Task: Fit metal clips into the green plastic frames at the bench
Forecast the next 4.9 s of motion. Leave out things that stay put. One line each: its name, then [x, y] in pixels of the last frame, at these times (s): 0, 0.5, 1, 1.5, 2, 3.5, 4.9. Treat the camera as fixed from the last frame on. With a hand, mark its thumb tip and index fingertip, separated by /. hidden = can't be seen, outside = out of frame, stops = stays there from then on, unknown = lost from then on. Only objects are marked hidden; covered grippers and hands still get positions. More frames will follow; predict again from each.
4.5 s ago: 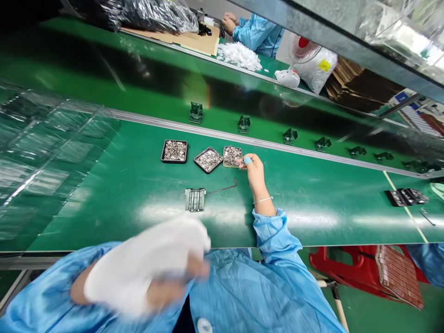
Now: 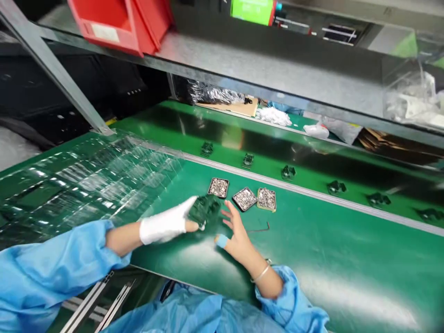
green plastic frame: [206, 212] [224, 237] [230, 233] [230, 233] [230, 233] [224, 240] [232, 239]
left hand: [199, 223]/[205, 197] [214, 192]/[213, 194] [217, 186]/[213, 189] [235, 237]/[229, 237] [228, 248]/[219, 253] [223, 248]/[227, 231] [227, 234]/[228, 233]
right hand: [215, 239]/[226, 207] [234, 239]/[222, 220] [241, 228]/[233, 214] [234, 235]/[233, 235] [227, 248]/[226, 248] [232, 237]/[228, 238] [235, 241]/[226, 232]

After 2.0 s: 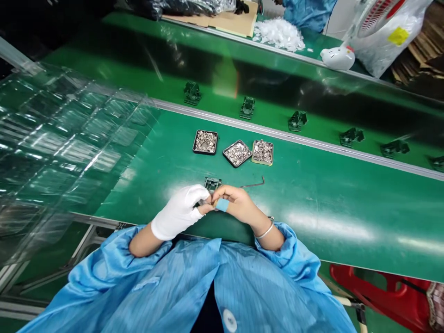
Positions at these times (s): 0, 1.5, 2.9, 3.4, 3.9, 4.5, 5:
green plastic frame: [212, 186] [209, 197] [218, 196] [214, 202] [214, 202] [214, 202] [214, 195]
left hand: [215, 204]/[206, 208] [213, 203]/[216, 187] [216, 190]/[218, 189] [205, 186]/[207, 181] [201, 180]/[205, 180] [217, 191]/[212, 196] [218, 199]/[216, 182]
right hand: [212, 206]/[214, 204] [222, 193]/[217, 194] [226, 196]/[215, 188] [244, 158]/[238, 156] [234, 160]/[234, 159] [215, 195]/[218, 194] [228, 192]/[224, 193]

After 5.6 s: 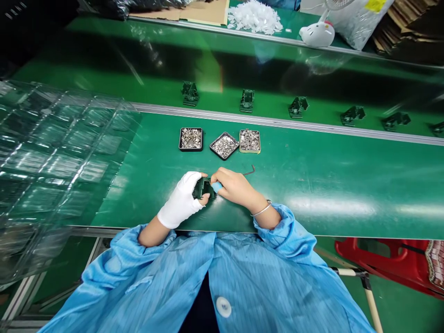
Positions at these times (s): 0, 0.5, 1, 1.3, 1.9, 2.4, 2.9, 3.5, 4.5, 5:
green plastic frame: [204, 190] [204, 191] [202, 193] [201, 192] [206, 199] [208, 189] [207, 190] [208, 191] [204, 189] [205, 192]
thin L-shaped hex key: [248, 173] [248, 173] [248, 173] [248, 173] [248, 173] [231, 178] [219, 185] [219, 185] [225, 184] [241, 175]
left hand: [208, 192]/[206, 178] [208, 192]/[207, 179] [208, 195]/[207, 183] [208, 196]/[205, 182] [202, 188]/[203, 190] [207, 198]/[206, 178] [207, 200]/[205, 179] [206, 200]/[205, 178] [204, 194]/[201, 176] [190, 186]/[191, 175]
right hand: [218, 185]/[212, 185] [219, 186]/[212, 185] [218, 189]/[211, 189] [217, 187]/[211, 186] [214, 190]/[206, 191] [238, 178]/[230, 178] [230, 187]/[220, 187] [227, 188]/[220, 190] [228, 169]/[223, 170] [249, 144]/[245, 145]

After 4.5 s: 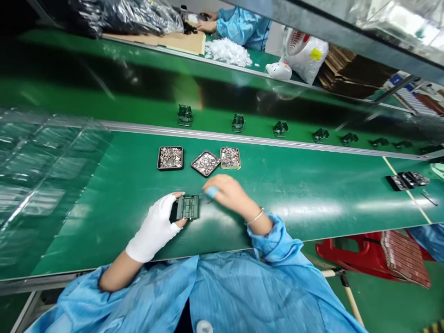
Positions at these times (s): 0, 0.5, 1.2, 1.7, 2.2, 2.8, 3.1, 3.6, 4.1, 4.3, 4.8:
green plastic frame: [186, 208] [187, 212] [187, 212] [189, 208] [191, 207] [187, 207] [178, 190] [132, 108] [144, 109] stops
thin L-shaped hex key: [208, 201] [224, 190] stops
left hand: [186, 214]/[182, 194] [171, 207]/[172, 195] [188, 202]/[184, 213] [181, 202]/[186, 193] [183, 197]/[186, 194] [164, 201]/[162, 190] [171, 189]/[164, 172] [136, 106]/[121, 100] [60, 95]/[60, 98] outside outside
right hand: [211, 186]/[206, 186] [229, 160]/[226, 161] [195, 203]/[183, 205] [192, 200]/[187, 201] [191, 199]/[187, 196] [189, 219]/[184, 195] [187, 200]/[189, 179] [197, 206]/[189, 187] [197, 204]/[191, 192] [197, 203]/[192, 193] [198, 200]/[193, 193]

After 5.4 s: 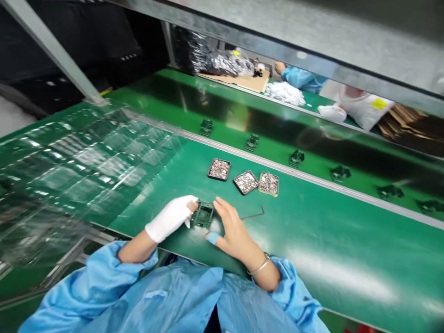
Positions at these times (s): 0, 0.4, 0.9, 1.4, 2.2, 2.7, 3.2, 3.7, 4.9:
green plastic frame: [203, 216] [228, 215] [235, 218] [235, 218] [224, 214] [229, 219] [233, 216] [233, 213] [225, 220]
left hand: [197, 204]/[197, 209] [213, 172]/[211, 175] [219, 162]/[218, 166] [234, 208]/[223, 215] [222, 219]/[223, 203] [225, 224]/[225, 206] [225, 211]/[228, 205] [225, 213]/[225, 200] [206, 201]/[208, 193]
right hand: [211, 230]/[212, 202] [220, 223]/[221, 200] [228, 216]/[229, 196] [231, 217]/[224, 214] [231, 213]/[228, 216] [232, 213]/[229, 215] [233, 214]/[229, 214] [241, 204]/[238, 199] [249, 186]/[245, 183]

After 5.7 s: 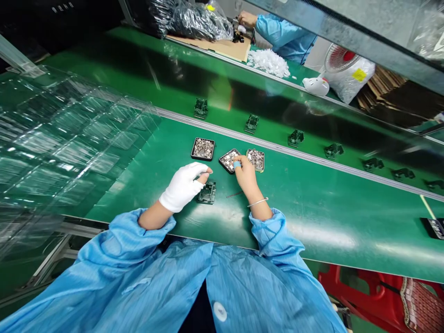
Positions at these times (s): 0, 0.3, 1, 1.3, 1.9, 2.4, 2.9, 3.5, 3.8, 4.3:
thin L-shaped hex key: [236, 194] [236, 194] [236, 194] [236, 194] [236, 194] [236, 194] [236, 194] [250, 184] [223, 194] [222, 196]
left hand: [207, 174]/[210, 174] [211, 173]/[213, 174] [208, 189]/[206, 190] [206, 195]/[204, 178] [209, 198]/[209, 183] [202, 188]/[202, 193] [203, 187]/[202, 191] [205, 199]/[207, 181] [205, 204]/[207, 186] [206, 205]/[207, 186]
right hand: [236, 164]/[231, 161] [234, 165]/[231, 164] [214, 191]/[213, 192] [218, 185]/[215, 188] [218, 188]/[211, 188] [213, 193]/[206, 192] [215, 192]/[208, 191] [237, 197]/[228, 197] [231, 198]/[222, 196] [230, 199]/[221, 199]

